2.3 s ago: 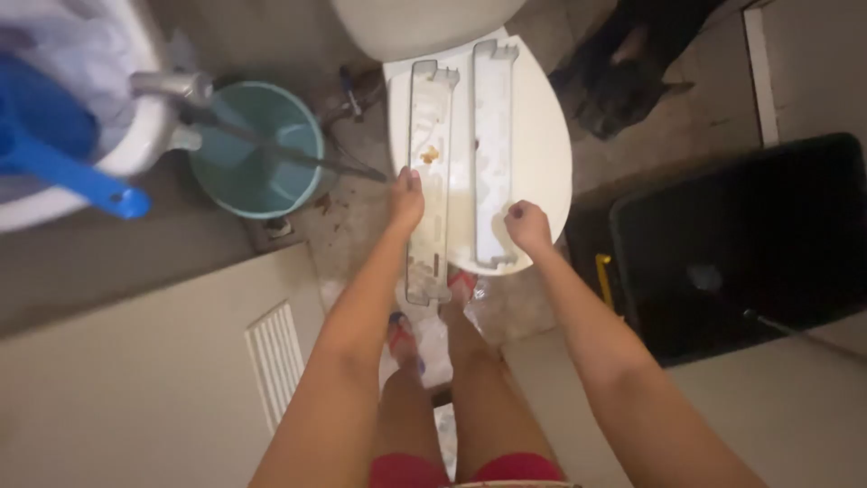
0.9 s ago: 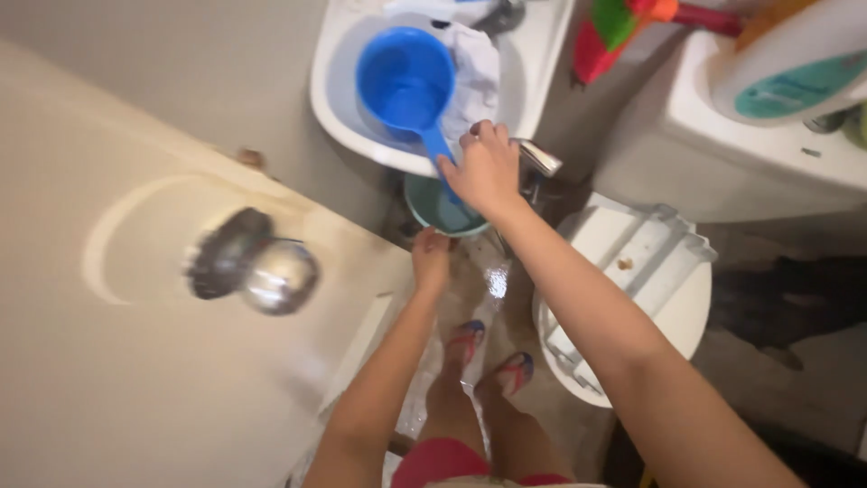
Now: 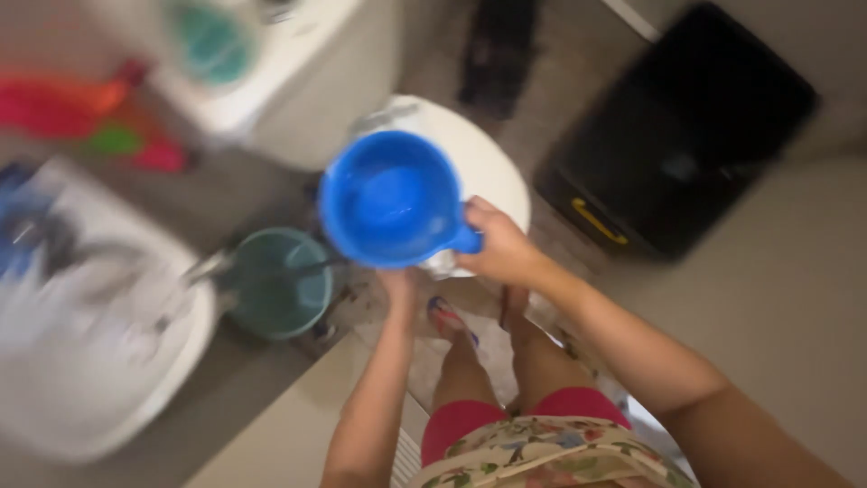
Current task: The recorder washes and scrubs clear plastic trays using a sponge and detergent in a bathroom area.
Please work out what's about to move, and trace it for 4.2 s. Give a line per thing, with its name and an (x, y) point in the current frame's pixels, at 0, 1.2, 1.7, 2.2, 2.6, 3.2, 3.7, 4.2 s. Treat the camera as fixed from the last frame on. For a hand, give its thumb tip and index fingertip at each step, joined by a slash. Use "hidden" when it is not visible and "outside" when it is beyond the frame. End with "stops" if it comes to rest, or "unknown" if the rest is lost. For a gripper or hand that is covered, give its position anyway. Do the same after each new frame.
blue plastic water dipper: (393, 199) (607, 192) (662, 199) (635, 248) (530, 253) (484, 243) (473, 241) (487, 226)
left hand: (396, 242)/(396, 236) (524, 193)/(523, 185) (471, 199)/(472, 197) (521, 175)/(521, 172) (539, 217)/(531, 202) (468, 241)/(476, 239) (457, 240)/(467, 238) (460, 229)/(470, 227)
right hand: (459, 255)/(455, 231) (607, 192)/(610, 193) (630, 212)/(634, 219) (585, 294)/(587, 300) (500, 338)/(501, 346) (472, 358)/(474, 361) (462, 353)/(464, 360) (504, 327)/(524, 329)

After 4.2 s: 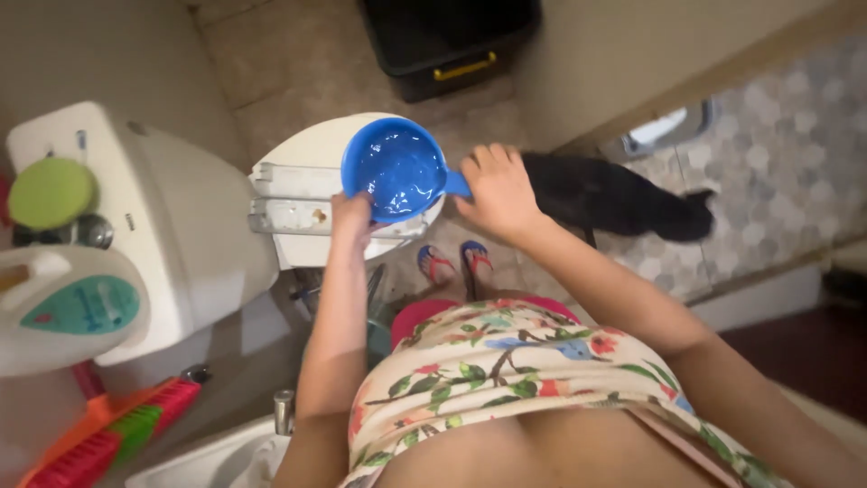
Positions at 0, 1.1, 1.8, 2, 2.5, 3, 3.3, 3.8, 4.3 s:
blue plastic water dipper: (394, 169) (354, 133) (248, 135) (246, 132) (253, 134) (277, 214) (268, 141) outside (455, 5)
long clear plastic tray: (318, 217) (318, 217) (332, 224) (327, 232) (348, 228) (351, 251) (338, 239) (293, 211) (284, 170)
long clear plastic tray: (312, 182) (312, 182) (350, 183) (346, 187) (366, 182) (322, 153) (347, 179) (314, 165) (317, 133)
left hand: (371, 195)/(377, 185) (364, 202)/(366, 206) (358, 198)/(348, 199) (344, 201)/(334, 201) (343, 178)/(326, 177) (342, 192)/(327, 193) (337, 196)/(323, 194) (322, 190)/(313, 186) (318, 162)/(307, 162)
right hand: (457, 211)/(469, 196) (385, 138)/(385, 143) (269, 146)/(267, 149) (268, 149)/(265, 153) (261, 152)/(259, 158) (279, 196)/(274, 200) (266, 113)/(261, 117) (383, 10)/(383, 7) (449, 16)/(458, 3)

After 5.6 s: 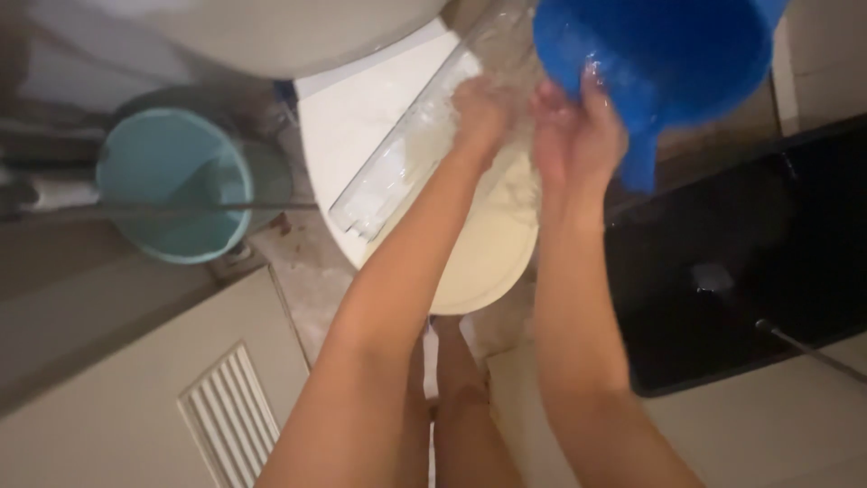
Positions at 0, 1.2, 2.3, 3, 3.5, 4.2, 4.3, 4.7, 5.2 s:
blue plastic water dipper: (653, 57) (551, 51) (612, 241) hidden hidden (628, 258) stops
long clear plastic tray: (494, 163) (467, 180) (455, 184) stops
round green sponge: hidden hidden hidden outside outside (366, 101) (402, 133) (603, 299) outside
left hand: (506, 88)/(487, 77) (427, 191)/(435, 153) (531, 192)/(544, 176) (420, 96)/(416, 67) (269, 74)/(267, 52) (334, 109)/(338, 74) (384, 144)/(398, 104) (559, 323)/(565, 316) outside
right hand: (592, 79)/(590, 63) (561, 56)/(535, 43) (634, 264)/(622, 253) outside outside (378, 69)/(368, 63) (422, 95)/(400, 83) (618, 285)/(586, 290) outside

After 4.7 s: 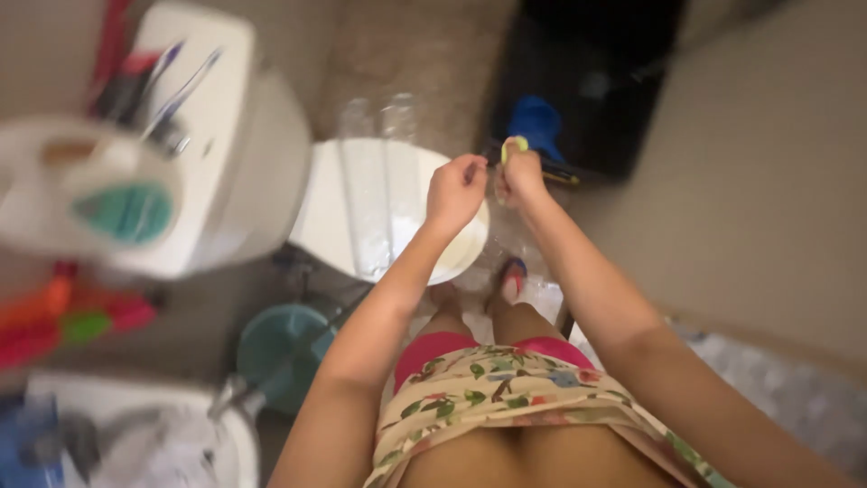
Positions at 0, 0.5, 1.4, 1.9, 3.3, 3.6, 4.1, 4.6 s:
round green sponge: (513, 148) (636, 276) outside outside outside outside outside outside
left hand: (484, 169)/(488, 166) (661, 275)/(652, 270) outside outside outside outside outside outside
right hand: (512, 136)/(504, 153) (636, 264)/(632, 276) outside outside outside outside outside outside

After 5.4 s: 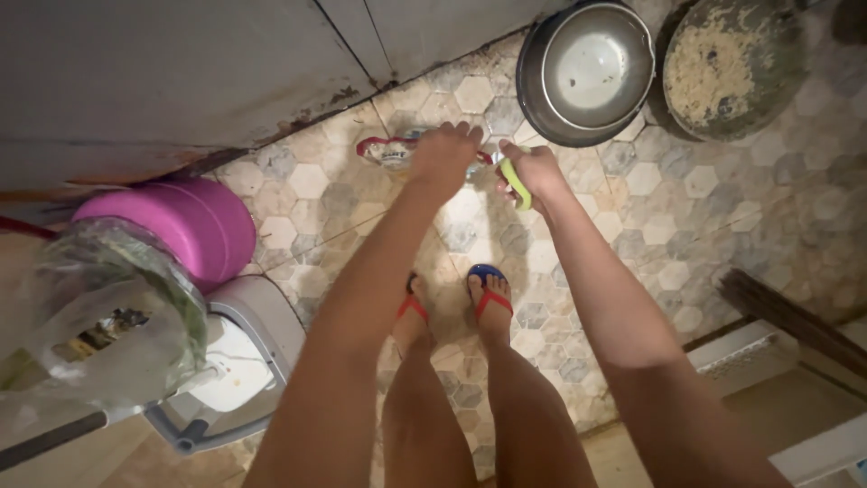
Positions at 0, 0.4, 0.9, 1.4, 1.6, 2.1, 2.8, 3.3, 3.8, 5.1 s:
round green sponge: (515, 183) (542, 160) hidden hidden hidden hidden hidden hidden hidden hidden
Surf detergent pouch: (413, 152) (433, 149) (448, 193) (381, 404) hidden hidden hidden hidden hidden hidden
small white screw cap: (497, 157) (532, 132) hidden hidden hidden hidden hidden hidden hidden hidden
left hand: (462, 147)/(465, 141) (407, 175)/(411, 172) (360, 319)/(308, 327) unknown
right hand: (504, 136)/(503, 165) (526, 142)/(534, 139) unknown

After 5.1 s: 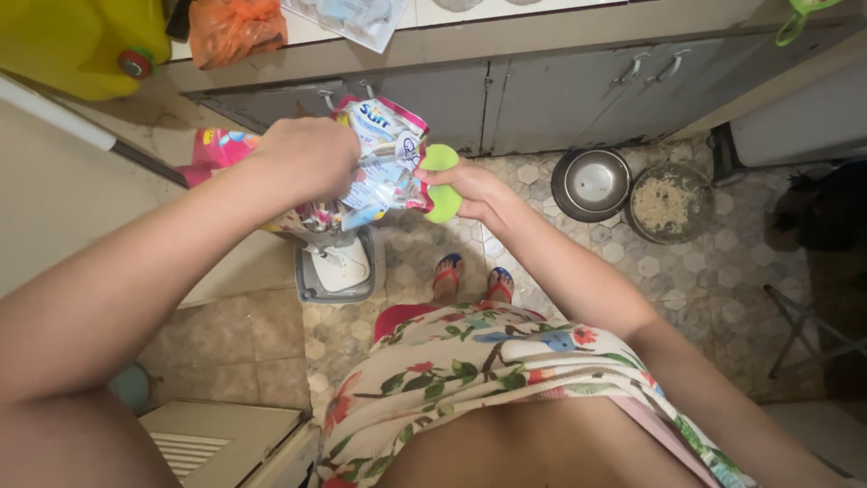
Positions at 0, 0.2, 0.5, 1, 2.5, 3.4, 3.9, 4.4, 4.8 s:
round green sponge: (440, 183) (436, 185) (425, 192) (409, 190) (389, 151) (427, 110) (419, 110) (448, 86) (534, 58)
Surf detergent pouch: (355, 174) (343, 168) (334, 169) (316, 165) (329, 153) (253, 172) (268, 184) (339, 182) (379, 175)
left hand: (355, 181)/(336, 169) (341, 175)/(328, 162) (325, 163)/(324, 164) (303, 171)/(302, 169) (364, 175)/(364, 177) (189, 153)/(180, 153) (215, 178)/(198, 164) (285, 198)/(280, 190) (347, 214)/(333, 223)
right hand: (417, 174)/(411, 161) (414, 157)/(405, 165) (412, 148)/(391, 162) (411, 151)/(387, 167) (360, 98)/(362, 128) (436, 83)/(411, 82) (430, 85)/(405, 82) (443, 49)/(430, 40) (531, 19)/(522, 12)

